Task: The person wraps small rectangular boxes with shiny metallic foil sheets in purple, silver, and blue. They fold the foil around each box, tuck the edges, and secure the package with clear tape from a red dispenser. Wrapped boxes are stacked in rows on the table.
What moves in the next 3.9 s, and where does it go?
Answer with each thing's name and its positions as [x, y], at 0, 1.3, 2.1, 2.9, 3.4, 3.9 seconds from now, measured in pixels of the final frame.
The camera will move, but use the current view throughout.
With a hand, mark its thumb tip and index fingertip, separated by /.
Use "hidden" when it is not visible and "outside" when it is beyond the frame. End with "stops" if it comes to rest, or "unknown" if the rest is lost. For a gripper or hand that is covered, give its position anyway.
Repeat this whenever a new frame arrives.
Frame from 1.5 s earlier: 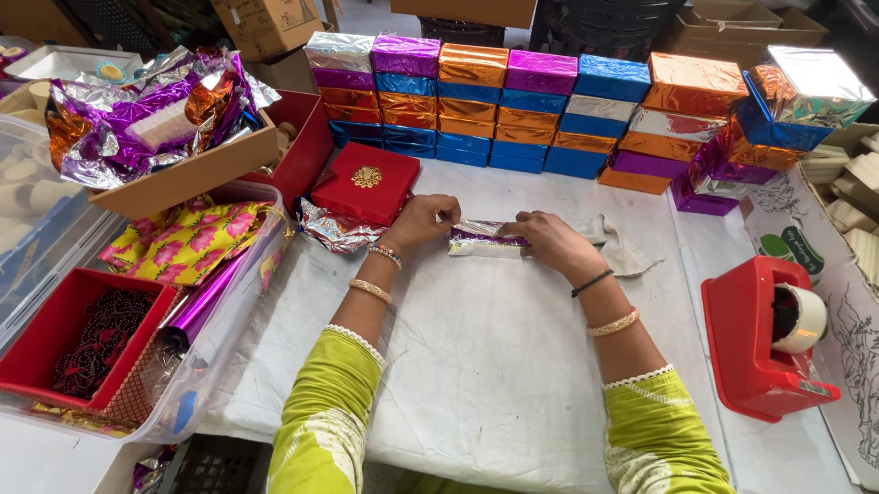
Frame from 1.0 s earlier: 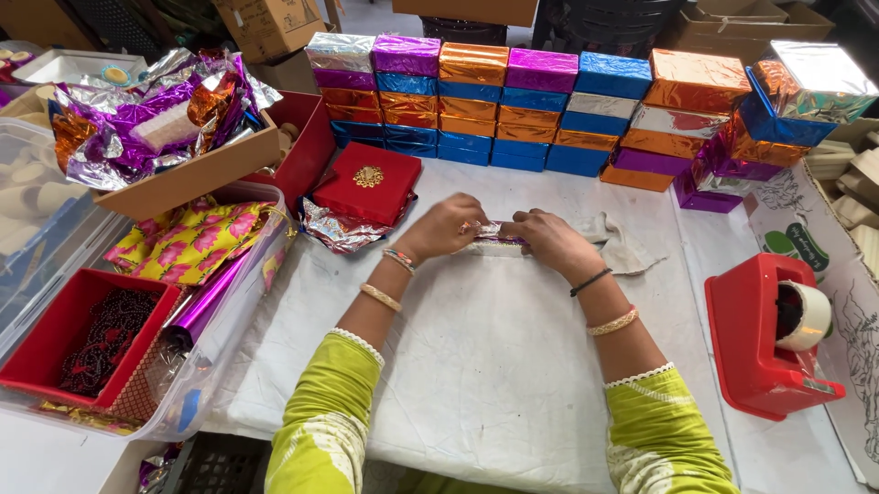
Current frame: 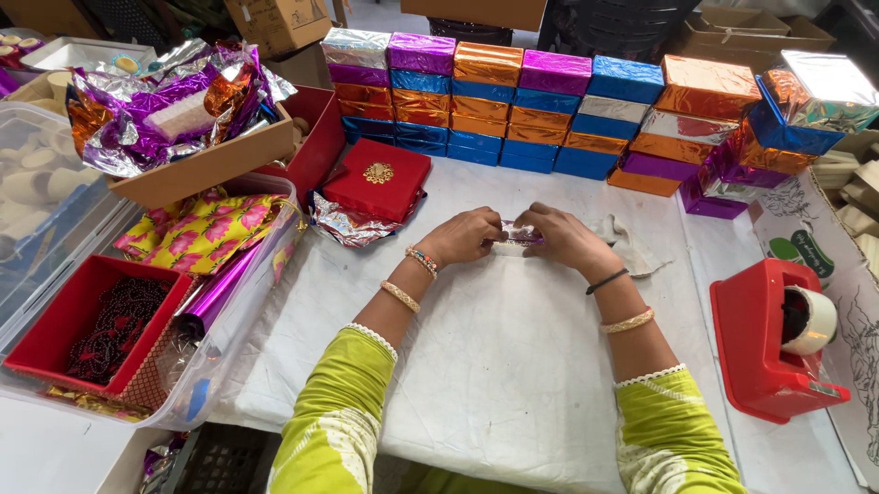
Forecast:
right hand: [523, 252]/[518, 226] [829, 367]/[837, 370] [830, 377]/[831, 375] [822, 399]/[845, 400] [772, 412]/[784, 415] [555, 260]/[562, 262]

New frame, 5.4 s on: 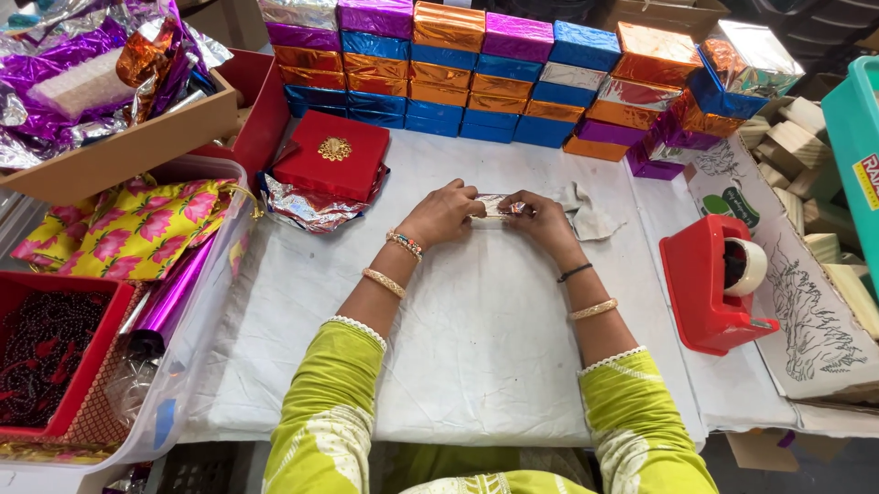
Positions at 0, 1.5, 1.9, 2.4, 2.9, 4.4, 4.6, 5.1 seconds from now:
small box wrapped in silver and purple foil: [492, 210] [464, 181] stops
left hand: [466, 222]/[478, 218] [469, 161]/[465, 154] [474, 169]/[466, 158] [481, 176]/[466, 155] [484, 178]/[466, 156] [482, 173]/[473, 164] stops
right hand: [507, 224]/[505, 207] [471, 186]/[471, 161] [482, 165]/[485, 157] [481, 164]/[475, 150] [479, 166]/[474, 155] [486, 179]/[504, 147] [486, 174]/[494, 150] [481, 175]/[485, 151]

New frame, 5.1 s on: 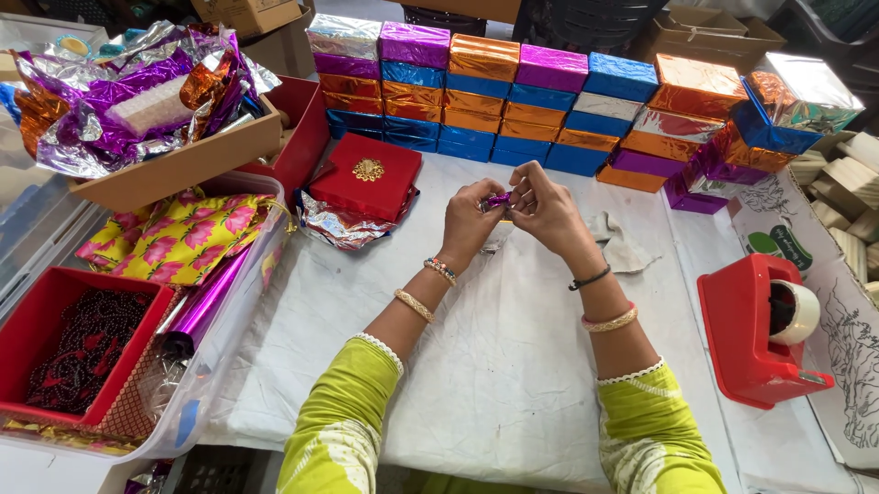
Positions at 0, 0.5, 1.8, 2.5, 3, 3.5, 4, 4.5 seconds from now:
left hand: [505, 204]/[502, 195] [505, 200]/[502, 193] [483, 190]/[485, 188] [492, 207]/[480, 199] [497, 202]/[484, 192] [495, 201]/[492, 196] [489, 210]/[500, 206] [491, 212]/[507, 207]
right hand: [510, 209]/[515, 185] [513, 209]/[521, 183] [508, 208]/[506, 198] [506, 204]/[505, 182] [507, 199]/[505, 178] [503, 202]/[504, 173] [520, 190]/[513, 175] [507, 189]/[501, 176]

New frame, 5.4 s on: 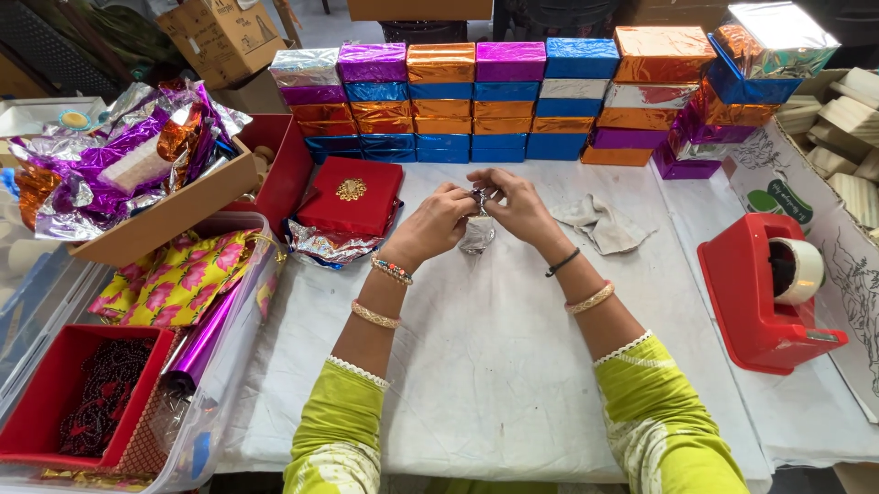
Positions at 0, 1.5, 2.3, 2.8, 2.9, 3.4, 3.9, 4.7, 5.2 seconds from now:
small box wrapped in silver and purple foil: [478, 224] [476, 226] [473, 226] [473, 226] [471, 226] [470, 221] [465, 219] stops
left hand: [461, 220]/[479, 213] [469, 204]/[470, 196] [458, 212]/[466, 191] [465, 216]/[469, 202] [465, 216]/[469, 202] [463, 221]/[466, 206] [456, 217]/[460, 201] stops
right hand: [487, 198]/[472, 177] [477, 220]/[474, 190] [479, 217]/[483, 205] [472, 215]/[475, 198] [469, 212]/[472, 198] [575, 218]/[583, 180] [814, 293]/[824, 297] [811, 292]/[817, 293] [808, 316]/[858, 294]

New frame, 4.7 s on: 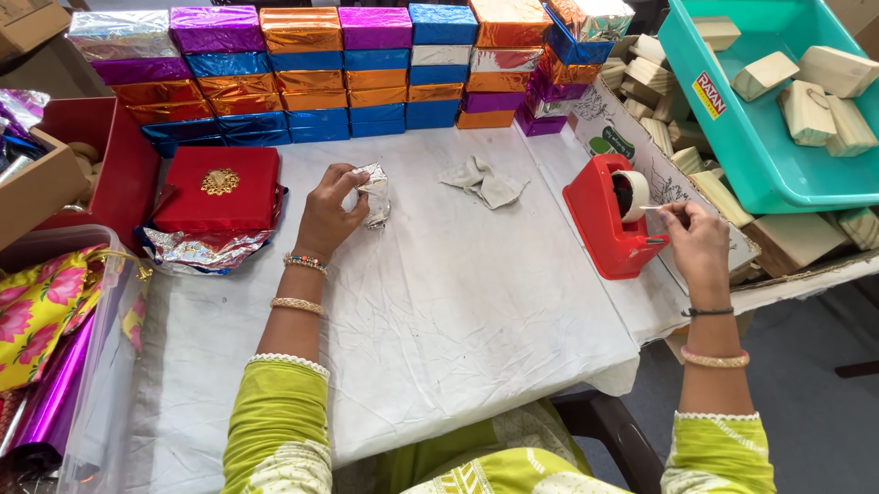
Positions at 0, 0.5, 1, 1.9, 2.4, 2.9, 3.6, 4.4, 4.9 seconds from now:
small box wrapped in silver and purple foil: [371, 195] [372, 194] [369, 193] [374, 194] [376, 195] [376, 195] [375, 196] [364, 190] [364, 163]
left hand: [364, 193]/[365, 176] [363, 193]/[363, 175] [360, 191]/[361, 174] [366, 192]/[365, 177] [368, 193]/[363, 179] [369, 194]/[365, 180] [367, 193]/[361, 179] [354, 185]/[344, 170] [333, 176]/[316, 152]
right hand: [663, 213]/[667, 213] [666, 230]/[694, 206] [667, 248]/[700, 226] [665, 264]/[671, 268] [503, 220]/[506, 218] [378, 162]/[383, 160] [370, 169]/[381, 139] [398, 152]/[389, 158] [381, 176]/[394, 132]

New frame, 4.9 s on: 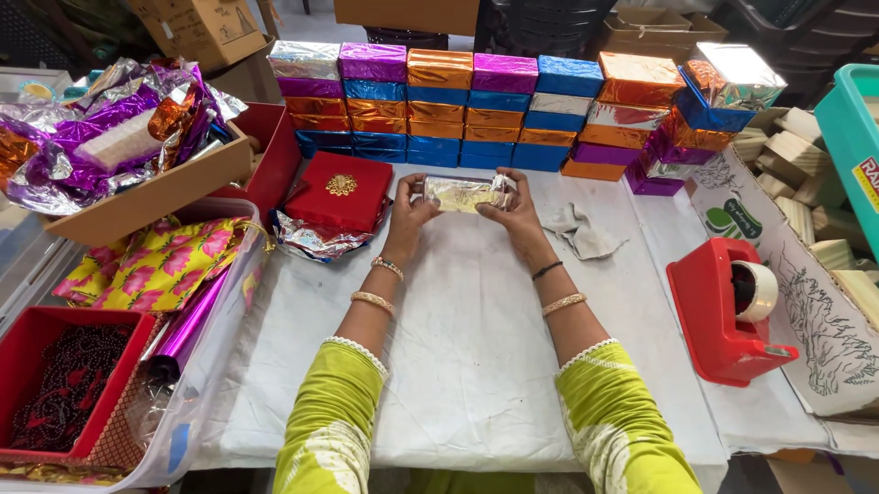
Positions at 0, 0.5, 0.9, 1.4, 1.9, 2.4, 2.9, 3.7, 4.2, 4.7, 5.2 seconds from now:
small box wrapped in silver and purple foil: [464, 195] [475, 205] [463, 216] stops
left hand: [434, 201]/[424, 178] [469, 222]/[460, 195] [456, 200]/[456, 192] [451, 201]/[447, 183] [454, 205]/[455, 197] [471, 215]/[458, 185] [460, 211]/[451, 185] [459, 209]/[453, 188] [457, 205]/[453, 190] [457, 204]/[454, 190] [448, 200]/[448, 185]
right hand: [477, 208]/[497, 171] [476, 212]/[483, 183] [469, 214]/[469, 192] [472, 208]/[473, 194] [465, 212]/[473, 199] [470, 199]/[478, 196] [481, 207]/[479, 198] [477, 193]/[487, 183] [469, 201]/[475, 188] [474, 200]/[483, 199] [465, 213]/[463, 206]

